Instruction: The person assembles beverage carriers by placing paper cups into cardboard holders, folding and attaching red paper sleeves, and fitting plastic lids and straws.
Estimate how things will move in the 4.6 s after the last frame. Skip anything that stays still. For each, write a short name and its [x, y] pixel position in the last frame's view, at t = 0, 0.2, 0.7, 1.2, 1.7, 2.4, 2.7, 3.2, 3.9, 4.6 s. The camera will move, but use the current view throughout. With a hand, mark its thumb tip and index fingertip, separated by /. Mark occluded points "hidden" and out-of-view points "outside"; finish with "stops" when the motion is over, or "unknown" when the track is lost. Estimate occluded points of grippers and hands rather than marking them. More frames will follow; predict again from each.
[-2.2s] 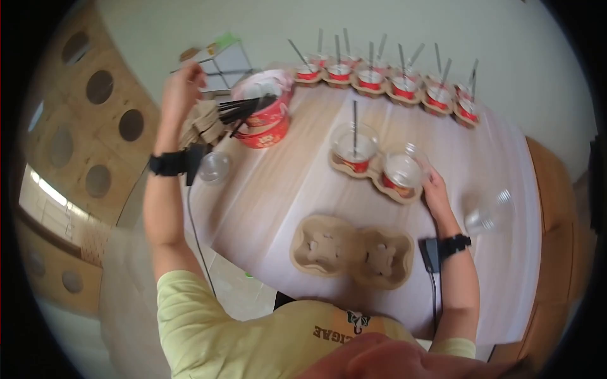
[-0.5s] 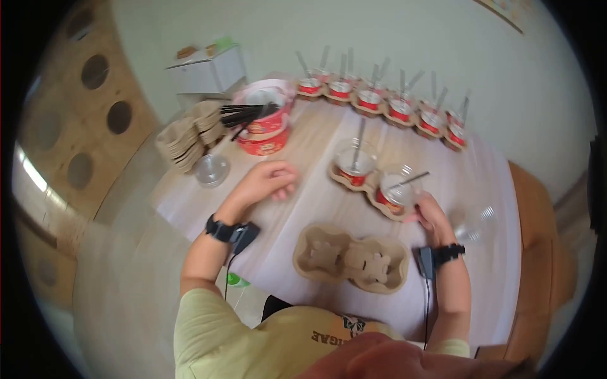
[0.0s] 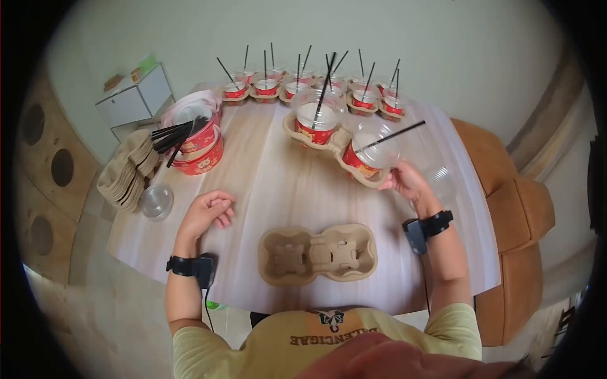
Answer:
black straw: [394, 135] [434, 115] [481, 123] [441, 108] [428, 100] stops
cardboard carrier with two lidded cups: [340, 147] [379, 128] [460, 129] [432, 123] [422, 115] stops
two-slot cardboard cup carrier: [318, 254] [318, 254] [318, 254] [318, 254] [318, 254] [318, 254] [318, 254] [319, 259] [316, 271] [310, 185]
left hand: [229, 202]/[233, 202] [226, 202]/[230, 202] [213, 196]/[218, 196] [207, 195]/[212, 194] [205, 196]/[208, 195] [209, 197]/[213, 197] [240, 217]/[244, 214] [273, 240]/[267, 231] [269, 253]/[262, 245] [273, 159]/[274, 155]
right hand: [386, 156]/[374, 160] [429, 139]/[416, 143] [479, 144]/[471, 146] [444, 128]/[437, 130] [431, 124]/[425, 123] [446, 135]/[438, 133] [461, 200]/[455, 172] [385, 240]/[385, 225] [371, 236]/[376, 228] [362, 169]/[361, 169]

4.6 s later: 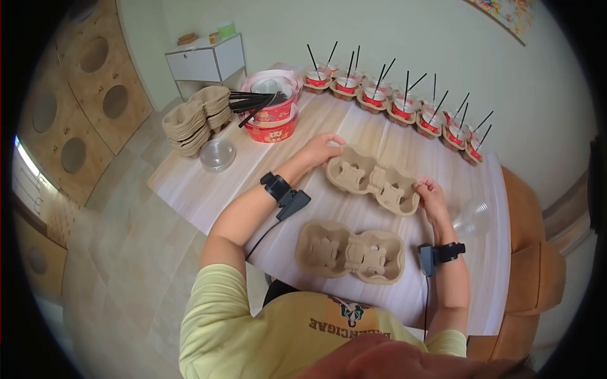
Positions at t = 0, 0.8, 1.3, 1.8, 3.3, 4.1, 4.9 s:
two-slot cardboard cup carrier: [374, 180] [376, 177] [373, 164] stops
stack of clear plastic cups: [470, 218] [470, 218] [451, 198] [395, 201] [456, 171] stops
clear plastic cup: hidden hidden hidden [392, 201] [325, 116] [326, 129] [326, 129]
left hand: [344, 149]/[345, 146] [344, 157]/[344, 152] [339, 140]/[338, 130] [388, 187]/[391, 172] [310, 111]/[307, 108] [285, 122]/[279, 117] [267, 135]/[263, 129]
right hand: [415, 183]/[415, 182] [463, 242]/[478, 220] [440, 219]/[448, 198] [400, 230]/[405, 182] [444, 193]/[453, 172] [457, 218]/[465, 204] [405, 206]/[403, 197]

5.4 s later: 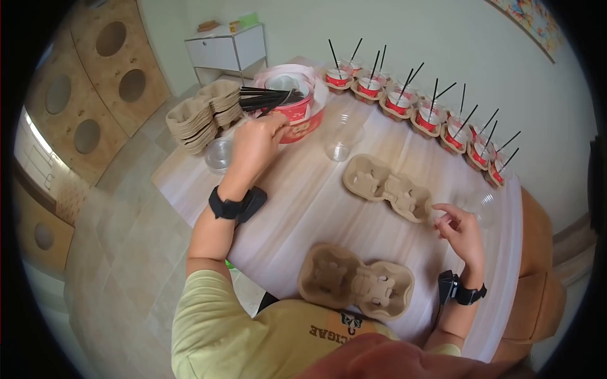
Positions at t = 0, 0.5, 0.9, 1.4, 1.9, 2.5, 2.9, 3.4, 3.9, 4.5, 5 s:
red paper sleeve: [298, 128] [420, 202] [439, 248] [402, 214] [390, 216] [390, 217] [390, 218] [390, 218] [386, 219] [386, 221] [407, 203]
left hand: [286, 131]/[285, 127] [393, 216]/[408, 208] [398, 215]/[416, 182] [381, 187]/[381, 182] [388, 208]/[391, 201] [389, 212]/[389, 206] [384, 215]/[385, 209] [382, 219]/[381, 213] [381, 218]/[381, 213] [381, 222]/[383, 209] [391, 208]/[410, 181]
right hand: [435, 224]/[436, 208] [486, 197]/[465, 193] [495, 202]/[480, 222] [434, 227]/[430, 222] [410, 224]/[411, 226] [407, 217]/[404, 213] [406, 218]/[404, 210] [404, 217]/[405, 212] [401, 216]/[401, 212] [401, 218]/[398, 214] [426, 194]/[415, 192]

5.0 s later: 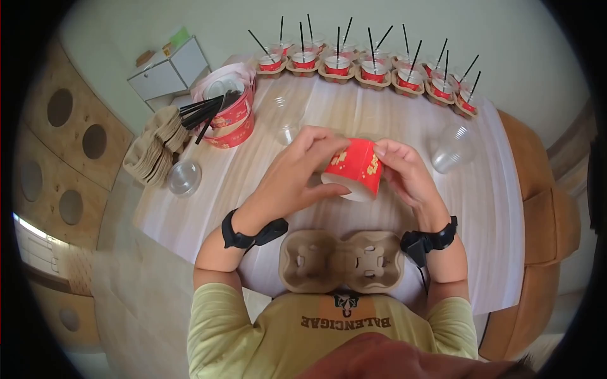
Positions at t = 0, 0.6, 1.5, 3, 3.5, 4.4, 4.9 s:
red paper sleeve: [354, 169] [344, 162] [335, 155] [324, 149] stops
left hand: [339, 179]/[346, 145] [320, 126]/[320, 125] [342, 180]/[350, 136] [221, 158]/[212, 133] [224, 165]/[209, 140] [218, 169]/[206, 147] [217, 167]/[206, 147]
right hand: [376, 151]/[364, 152] [383, 159]/[378, 149] [368, 185]/[366, 174] [371, 180]/[370, 164] [369, 183]/[367, 166] stops

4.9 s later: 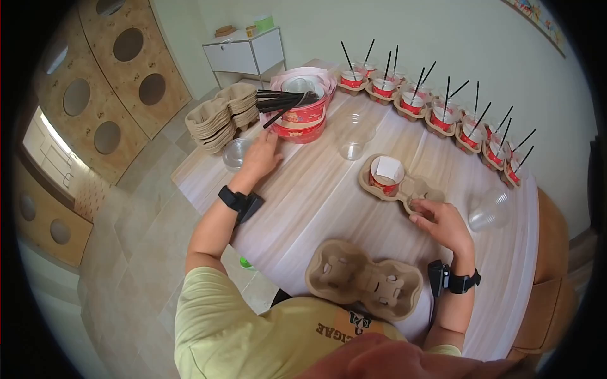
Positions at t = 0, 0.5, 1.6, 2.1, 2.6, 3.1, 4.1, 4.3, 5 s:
red paper sleeve: [303, 134] [305, 134] [298, 143] [299, 143] [299, 143] [294, 146] [437, 204] [440, 217] [445, 220]
left hand: [279, 156]/[274, 134] [283, 141]/[284, 132] [264, 154]/[264, 141] [266, 152]/[267, 138] [257, 150]/[261, 133] [262, 150]/[262, 148] [377, 185]/[383, 180] [371, 185]/[387, 179] [387, 213]/[414, 178]
right hand: [414, 219]/[417, 203] [415, 219]/[417, 204] [416, 219]/[418, 202] [417, 219]/[418, 202] [416, 219]/[417, 202] [420, 212]/[421, 198] [484, 182]/[466, 169] [487, 189]/[475, 192] [506, 195]/[498, 206]

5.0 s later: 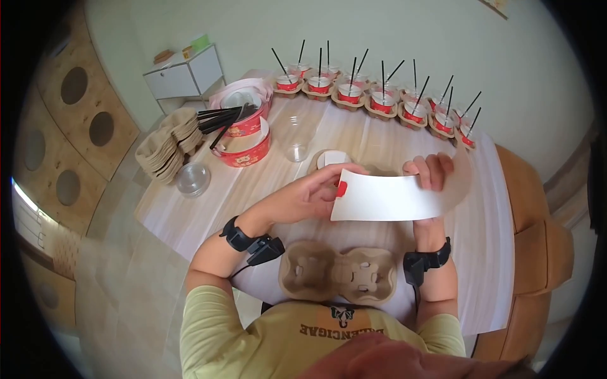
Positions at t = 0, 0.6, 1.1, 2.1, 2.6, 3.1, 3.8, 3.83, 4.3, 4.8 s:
red paper sleeve: [398, 198] [412, 207] [424, 216] [359, 208] [356, 209] [350, 206] [353, 217] stops
left hand: [337, 204]/[357, 166] [331, 205]/[342, 175] [348, 201]/[359, 191] [343, 205]/[343, 200] [345, 212]/[344, 206] [337, 199]/[335, 195] [343, 214]/[344, 209] [343, 214]/[344, 209] [341, 219]/[343, 213] [341, 219]/[343, 215]
right hand: [455, 160]/[448, 172] [454, 159]/[450, 173] [462, 171]/[457, 188] [374, 200]/[371, 196] [371, 204]/[365, 195] [365, 199]/[365, 200] [358, 201]/[361, 205] stops

